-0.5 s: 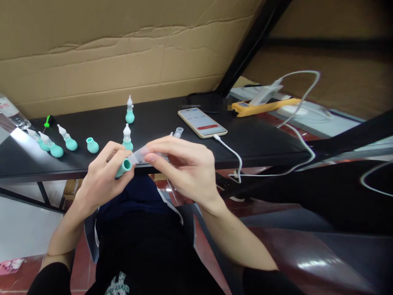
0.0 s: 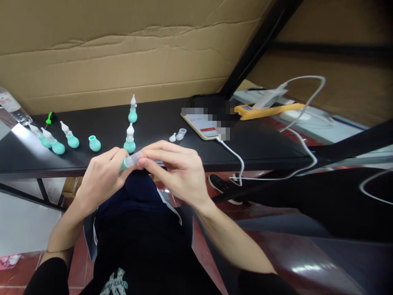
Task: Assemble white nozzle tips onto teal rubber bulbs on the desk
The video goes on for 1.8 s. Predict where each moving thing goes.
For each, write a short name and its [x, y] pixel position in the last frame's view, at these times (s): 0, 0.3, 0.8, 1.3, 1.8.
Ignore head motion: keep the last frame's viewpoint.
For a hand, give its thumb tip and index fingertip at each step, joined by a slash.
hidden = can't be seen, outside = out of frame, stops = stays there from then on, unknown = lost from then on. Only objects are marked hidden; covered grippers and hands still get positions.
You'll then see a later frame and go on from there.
translucent plastic nozzle piece: [136, 158] [132, 160] [136, 162] [135, 166] [135, 167]
left hand: [135, 158]/[122, 168] [130, 157]/[122, 167] [140, 162]/[124, 166] [136, 164]/[120, 173] [123, 162]/[119, 180]
right hand: [138, 159]/[130, 162] [134, 161]/[128, 165] [131, 166]/[130, 162] [141, 163]/[136, 167] [129, 165]/[133, 169]

